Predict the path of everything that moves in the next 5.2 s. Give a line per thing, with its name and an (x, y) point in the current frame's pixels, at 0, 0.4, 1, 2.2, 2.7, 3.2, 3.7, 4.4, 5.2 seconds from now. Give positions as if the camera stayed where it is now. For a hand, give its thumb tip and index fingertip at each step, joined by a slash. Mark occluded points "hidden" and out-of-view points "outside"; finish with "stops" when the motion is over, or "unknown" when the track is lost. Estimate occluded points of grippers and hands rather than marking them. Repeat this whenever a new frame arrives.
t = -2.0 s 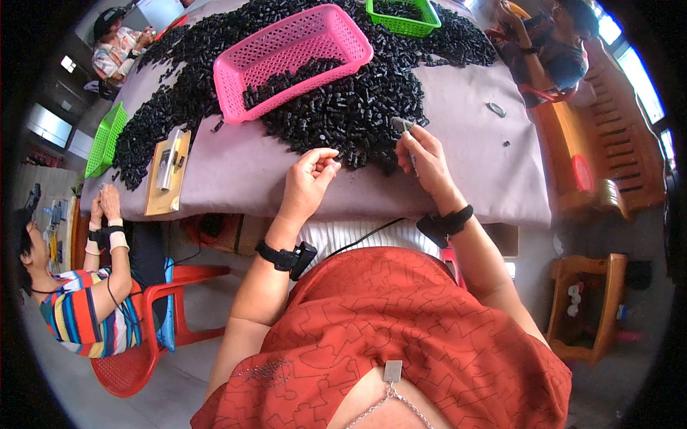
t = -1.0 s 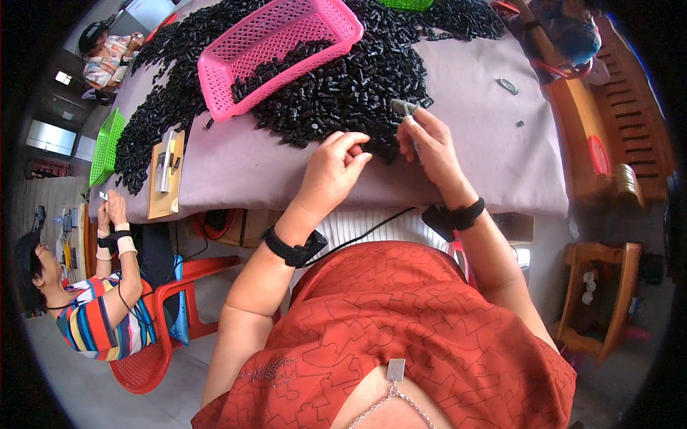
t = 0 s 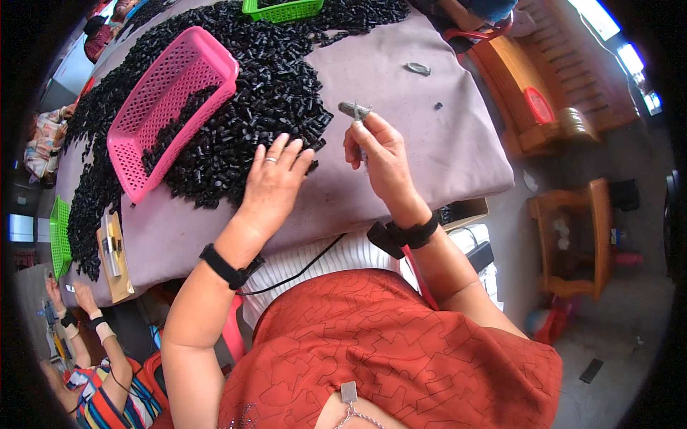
small trimming knife: (360, 134) (356, 137) (312, 144) (270, 196) (271, 193) (272, 191) (275, 184) (271, 202) (272, 194)
small black plastic part: hidden hidden hidden (251, 197) (252, 198) (252, 196) (232, 198) (248, 200) (254, 201)
left hand: (299, 176)/(308, 151) (274, 176)/(277, 153) (276, 194)/(279, 182) (238, 190)/(246, 177) (241, 190)/(251, 174) (240, 190)/(253, 173) (220, 195)/(230, 180) (237, 196)/(244, 178) (244, 196)/(251, 179)
right hand: (355, 123)/(346, 126) (350, 125)/(345, 138) (310, 146)/(301, 143) (269, 204)/(256, 184) (270, 201)/(255, 186) (270, 198)/(254, 185) (273, 191)/(260, 181) (271, 211)/(253, 189) (270, 203)/(253, 189)

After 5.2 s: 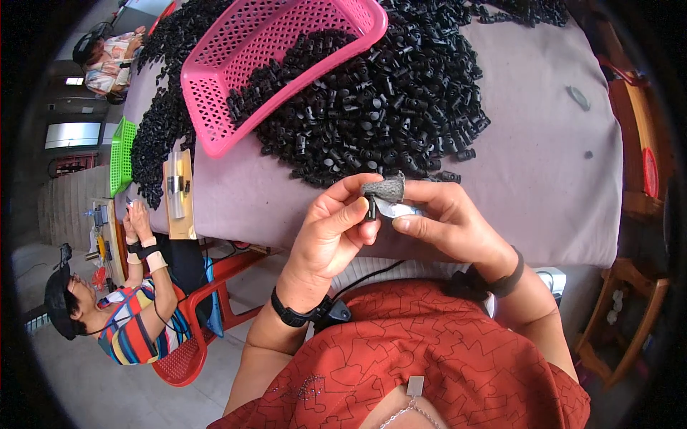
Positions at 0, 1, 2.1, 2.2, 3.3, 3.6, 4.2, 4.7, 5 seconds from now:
small trimming knife: (398, 210) (397, 217) (397, 225) (397, 226) (416, 205) (449, 113) (465, 89) (450, 68) (439, 71)
small black plastic part: (371, 207) (369, 208) (367, 210) (367, 210) (320, 157) hidden hidden hidden hidden
left hand: (361, 199)/(373, 174) (362, 202)/(371, 174) (358, 205)/(371, 175) (358, 205)/(371, 174) (303, 154)/(319, 128) (264, 70)/(259, 45) (399, 111)/(397, 94) (401, 87)/(404, 78) (396, 79)/(412, 67)
right hand: (394, 225)/(375, 192) (396, 232)/(375, 197) (397, 236)/(377, 201) (397, 238)/(376, 203) (411, 221)/(389, 177) (444, 126)/(417, 82) (456, 77)/(439, 63) (442, 55)/(437, 65) (433, 62)/(414, 52)

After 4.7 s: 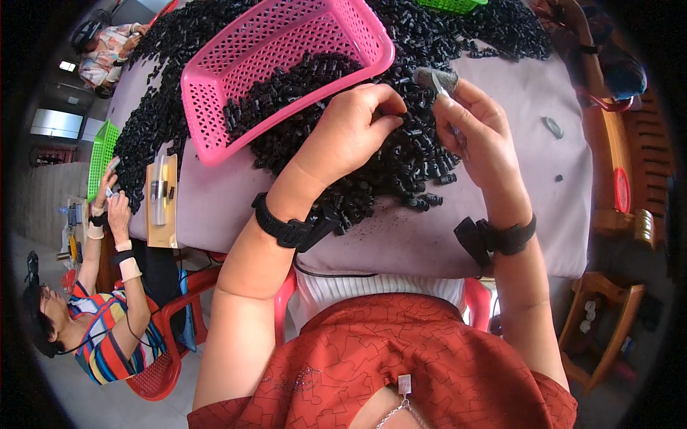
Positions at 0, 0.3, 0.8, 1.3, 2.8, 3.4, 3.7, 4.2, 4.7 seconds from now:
small trimming knife: (447, 105) (436, 108) (408, 134) (410, 132) stops
small black plastic part: hidden (404, 112) (389, 114) (387, 118) (387, 115) (393, 123) stops
left hand: (398, 118)/(401, 109) (396, 111)/(409, 100) (379, 104)/(390, 93) (378, 106)/(391, 96) (378, 104)/(387, 93) (386, 109)/(393, 95) stops
right hand: (442, 94)/(435, 101) (433, 99)/(416, 88) (407, 141)/(396, 101) (408, 138)/(394, 104) (413, 135)/(399, 100) (411, 141)/(394, 108) (411, 138)/(393, 111) stops

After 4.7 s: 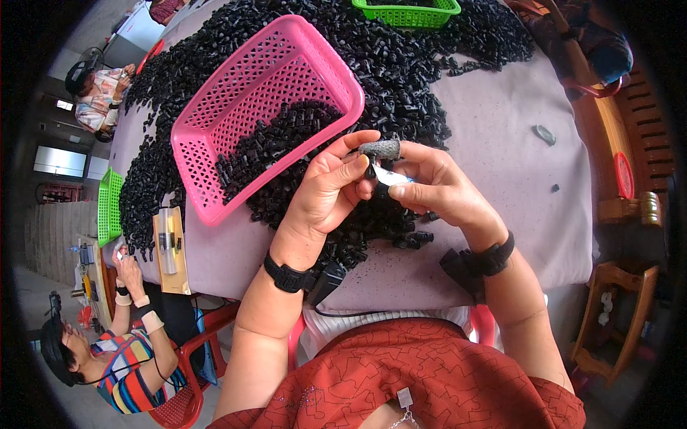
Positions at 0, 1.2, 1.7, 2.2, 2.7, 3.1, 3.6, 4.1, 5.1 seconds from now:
small trimming knife: (393, 178) (396, 175) (395, 177) (396, 177) (395, 174) (400, 179) (419, 150) (414, 148) (396, 165)
left hand: (363, 154)/(374, 135) (366, 161)/(373, 133) (365, 158)/(376, 134) (365, 159)/(378, 134) (364, 160)/(379, 135) (366, 164)/(371, 136) (259, 125)/(245, 98) (362, 169)/(370, 156) (353, 146)/(361, 133)
right hand: (391, 186)/(373, 160) (393, 188)/(372, 157) (393, 189)/(372, 156) (395, 190)/(373, 156) (394, 187)/(372, 158) (400, 190)/(375, 154) (411, 144)/(399, 134) (409, 141)/(403, 143) (395, 170)/(380, 139)

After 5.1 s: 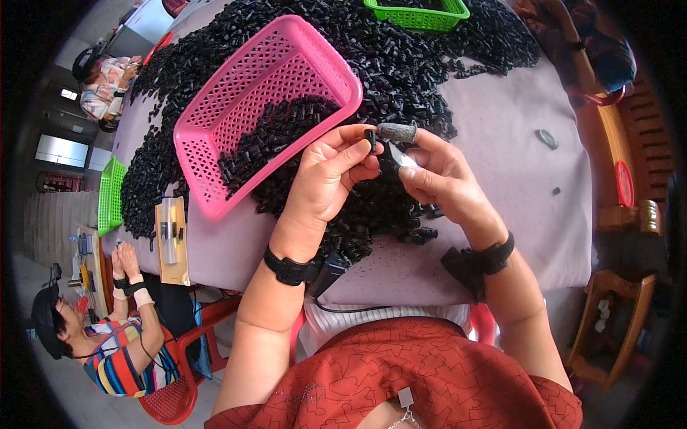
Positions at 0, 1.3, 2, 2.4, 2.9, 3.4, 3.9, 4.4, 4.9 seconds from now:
small trimming knife: (405, 161) (398, 171) (399, 171) (397, 166) (397, 172) stops
small black plastic part: (371, 140) (378, 153) (377, 158) stops
left hand: (362, 140)/(370, 129) (371, 147)/(380, 129) (371, 150)/(384, 129) stops
right hand: (404, 165)/(389, 135) (396, 178)/(380, 141) (396, 179)/(380, 146) (398, 170)/(381, 148) (396, 182)/(379, 146) (398, 176)/(378, 147) (396, 182)/(377, 145) (398, 182)/(378, 147) (397, 179)/(379, 151)

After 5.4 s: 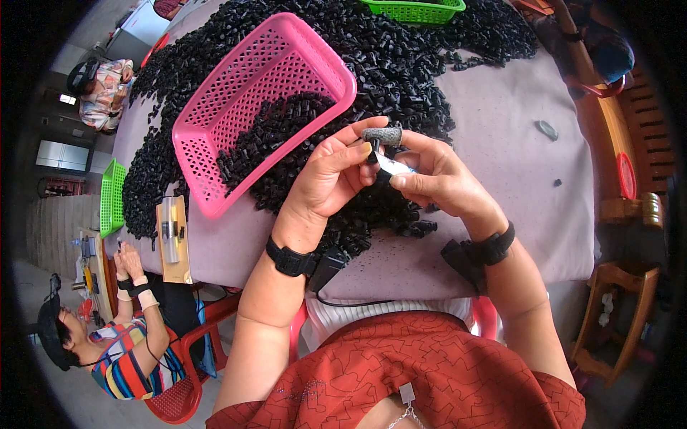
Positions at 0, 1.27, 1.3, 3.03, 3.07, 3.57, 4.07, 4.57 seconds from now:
small trimming knife: (395, 167) (422, 144) (424, 143) (398, 150) (398, 152) (394, 163) (393, 163) (401, 150)
small black plastic part: hidden hidden hidden (374, 138) (373, 139) (371, 144) (376, 150) (380, 151)
left hand: (367, 144)/(383, 118) (378, 153)/(383, 126) (379, 152)/(384, 123) (359, 131)/(374, 125) (358, 132)/(373, 125) (361, 134)/(370, 122) (367, 139)/(377, 121) (370, 142)/(383, 125)
right hand: (394, 177)/(373, 142) (415, 129)/(402, 122) (417, 128)/(404, 122) (399, 152)/(388, 134) (398, 154)/(387, 135) (389, 169)/(378, 135) (395, 170)/(376, 143) (400, 154)/(386, 146)

